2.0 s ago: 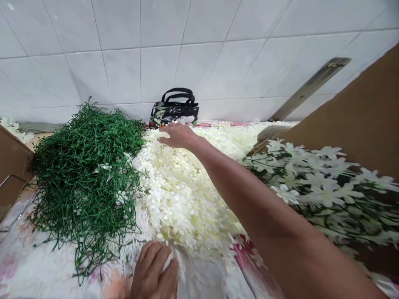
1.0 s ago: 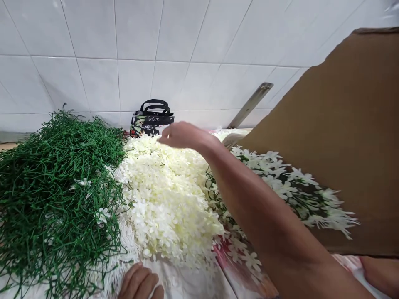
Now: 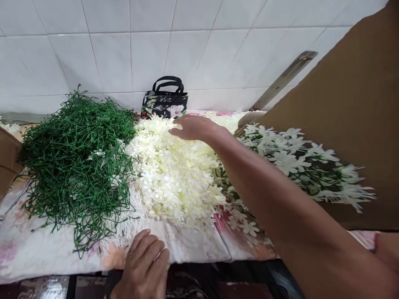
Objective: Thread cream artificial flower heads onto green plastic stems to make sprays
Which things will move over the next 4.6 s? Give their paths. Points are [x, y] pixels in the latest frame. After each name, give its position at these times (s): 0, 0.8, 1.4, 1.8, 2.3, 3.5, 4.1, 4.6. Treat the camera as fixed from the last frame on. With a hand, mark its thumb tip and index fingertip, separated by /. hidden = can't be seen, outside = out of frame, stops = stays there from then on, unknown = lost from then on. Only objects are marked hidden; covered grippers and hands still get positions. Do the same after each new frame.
green plastic stem: hidden hidden [159, 145] [175, 140] [169, 158] [153, 218] [156, 283] [154, 296]
left hand: [163, 261]/[173, 256] [161, 258]/[172, 256] [161, 263]/[171, 262] [162, 257]/[175, 254] [174, 189]/[172, 179] [151, 218]/[147, 217] [157, 286]/[160, 267] outside/[154, 242]
right hand: [168, 132]/[173, 124] [160, 151]/[161, 155] [165, 144]/[165, 149] [177, 137]/[174, 139] [176, 165]/[175, 167] [186, 190]/[178, 183] [165, 275]/[155, 275] [161, 253]/[156, 254]

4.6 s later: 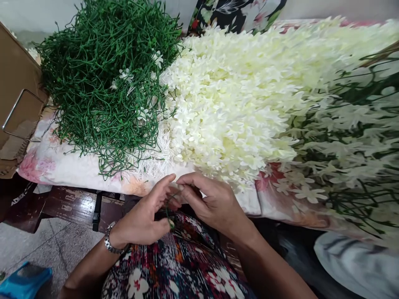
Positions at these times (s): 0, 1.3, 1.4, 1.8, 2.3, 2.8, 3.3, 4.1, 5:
green plastic stem: [169, 216] [141, 185] [144, 186] [164, 191] [185, 183] [167, 174] [168, 177] [157, 181] [169, 211]
cream flower head: hidden hidden hidden hidden hidden [183, 177] [183, 184] [174, 181] [183, 193]
left hand: [172, 221]/[177, 176] [150, 182]/[153, 184] [153, 184]/[156, 185] [168, 188]/[172, 186] [180, 178]/[187, 174] [182, 177]/[181, 174] [184, 182]/[178, 175] [174, 181]/[169, 178] [174, 204]/[183, 202]
right hand: [183, 187]/[176, 187] [172, 167]/[167, 168] [174, 169]/[169, 170] [178, 189]/[172, 187] [207, 191]/[201, 186] [204, 191]/[200, 186] [194, 189]/[190, 189] [196, 185]/[190, 178] [186, 196]/[188, 196]

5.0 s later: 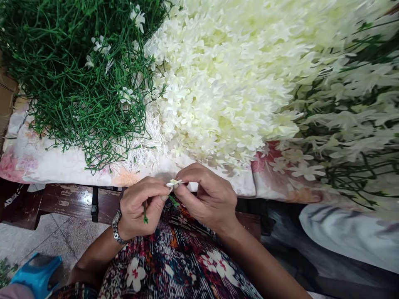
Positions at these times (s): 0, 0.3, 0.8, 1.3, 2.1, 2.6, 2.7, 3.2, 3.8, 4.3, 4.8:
green plastic stem: [158, 204] [152, 195] [156, 199] [159, 184] [166, 179] [150, 175] [147, 175] [144, 172] [164, 198] [169, 205] [163, 192]
cream flower head: [173, 184] [169, 186] [165, 188] [172, 181] [182, 179] [168, 178] [166, 176] [165, 175] [175, 181] [178, 185] [181, 188]
left hand: [164, 196]/[172, 194] [164, 197]/[163, 179] [160, 191]/[168, 185] [170, 183]/[171, 185] [179, 176]/[168, 188] [165, 175]/[160, 178] [163, 175]/[158, 177] [161, 172]/[156, 174] [165, 186]/[175, 180] [168, 193]/[176, 187] [175, 188]/[181, 184]
right hand: [177, 186]/[178, 187] [175, 191]/[174, 193] [170, 193]/[168, 189] [178, 182]/[180, 185] [188, 178]/[186, 179] [193, 158]/[188, 142] [201, 161]/[194, 147] [188, 176]/[184, 174] [182, 185]/[180, 187] [183, 188]/[182, 189] [185, 191]/[182, 189]

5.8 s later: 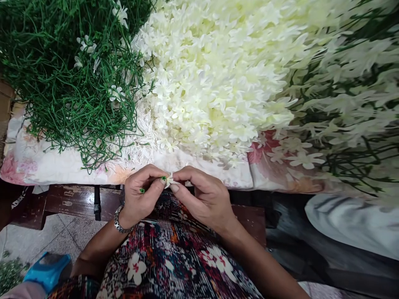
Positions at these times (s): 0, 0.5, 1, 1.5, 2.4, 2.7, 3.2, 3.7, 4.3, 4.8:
green plastic stem: [153, 184] [157, 184] [164, 190] [166, 190] [168, 191] [165, 190] [159, 188] [163, 188] [158, 179] [150, 175]
cream flower head: [170, 180] [181, 183] [179, 184] [179, 182] [176, 176] [174, 175] [177, 180] [177, 174] [156, 165] [147, 178]
left hand: [164, 179]/[170, 180] [166, 181]/[174, 178] [167, 185]/[175, 180] [169, 183]/[177, 183] [169, 180]/[174, 186] [169, 178]/[174, 183] [171, 180]/[177, 183] [173, 177]/[177, 181] [177, 182]/[166, 176] [179, 187]/[171, 188]
right hand: [174, 187]/[171, 183] [188, 183]/[186, 183] [189, 188]/[181, 186] [187, 185]/[182, 183] [180, 180]/[179, 180] [181, 179]/[177, 180] [186, 183]/[181, 181] [186, 177]/[181, 178] [174, 188]/[169, 188] [178, 196]/[171, 194]

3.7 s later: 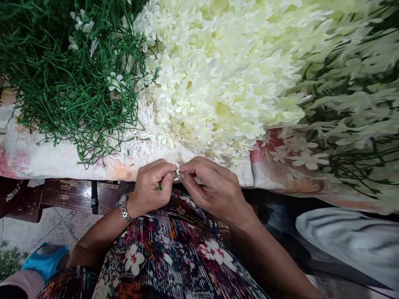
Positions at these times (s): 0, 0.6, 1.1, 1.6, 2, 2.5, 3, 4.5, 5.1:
green plastic stem: [162, 185] [159, 176] [150, 172] [142, 169] [128, 164] [150, 160] hidden [149, 170] [149, 172]
cream flower head: [178, 171] [156, 162] [146, 175] [124, 173] [117, 171] [141, 163] hidden [137, 171] [134, 177]
cream flower head: hidden hidden hidden hidden hidden [172, 158] hidden [168, 168] [168, 175]
left hand: [173, 174]/[177, 178] [177, 180]/[166, 173] [180, 185]/[172, 186] [151, 170]/[151, 170] [143, 165]/[142, 162] [163, 162]/[163, 166] unknown
right hand: [187, 175]/[182, 175] [176, 187]/[170, 187] [179, 195]/[171, 193] [175, 143]/[168, 137] [174, 147]/[168, 144] [178, 161]/[173, 154] [149, 152]/[150, 152] [175, 175]/[176, 173] [178, 183]/[175, 170]

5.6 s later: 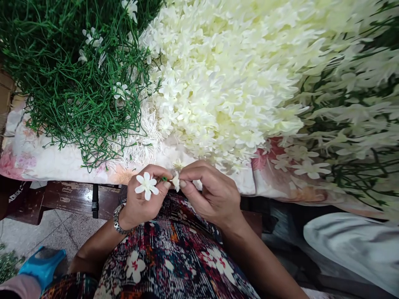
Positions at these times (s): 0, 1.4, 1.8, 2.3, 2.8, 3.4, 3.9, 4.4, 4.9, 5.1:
green plastic stem: [163, 179] [182, 188] [183, 190] [180, 194] [174, 200] [177, 185] [179, 181] [178, 182] hidden hidden
cream flower head: [147, 185] [175, 205] [178, 206] [178, 206] [179, 202] [162, 185] [163, 179] [164, 181] [168, 183] [168, 183]
cream flower head: [176, 181] [188, 188] [188, 187] [186, 188] [184, 184] [186, 184] [186, 180] [184, 184] [183, 183] [181, 183]
left hand: [169, 183]/[173, 179] [173, 193]/[182, 190] [175, 193]/[182, 193] [178, 194]/[179, 199] [176, 194]/[178, 200] [178, 188]/[177, 199] [179, 182]/[181, 191] [177, 184]/[176, 196] [178, 184]/[173, 198] [177, 185]/[169, 198]
right hand: [184, 184]/[180, 182] [195, 190]/[190, 189] [194, 191]/[190, 190] [192, 191]/[188, 190] [192, 188]/[186, 187] [197, 190]/[189, 182] [194, 187]/[190, 184] [193, 187]/[186, 186] [190, 186]/[184, 186] [190, 185]/[183, 186]

